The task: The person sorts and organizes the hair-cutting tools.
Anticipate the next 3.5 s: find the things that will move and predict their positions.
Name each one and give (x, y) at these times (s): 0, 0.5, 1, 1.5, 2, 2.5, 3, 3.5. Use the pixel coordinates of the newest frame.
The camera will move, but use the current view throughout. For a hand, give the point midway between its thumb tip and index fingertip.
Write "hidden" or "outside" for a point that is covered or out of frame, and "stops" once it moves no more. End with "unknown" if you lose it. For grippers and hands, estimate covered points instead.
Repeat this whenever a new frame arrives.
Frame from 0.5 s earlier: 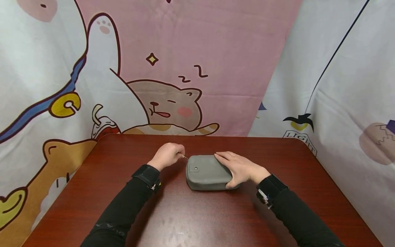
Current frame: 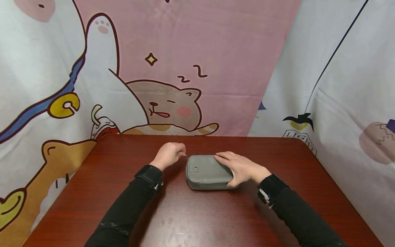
left hand: (186, 154) (190, 152) (189, 156) (192, 156) stops

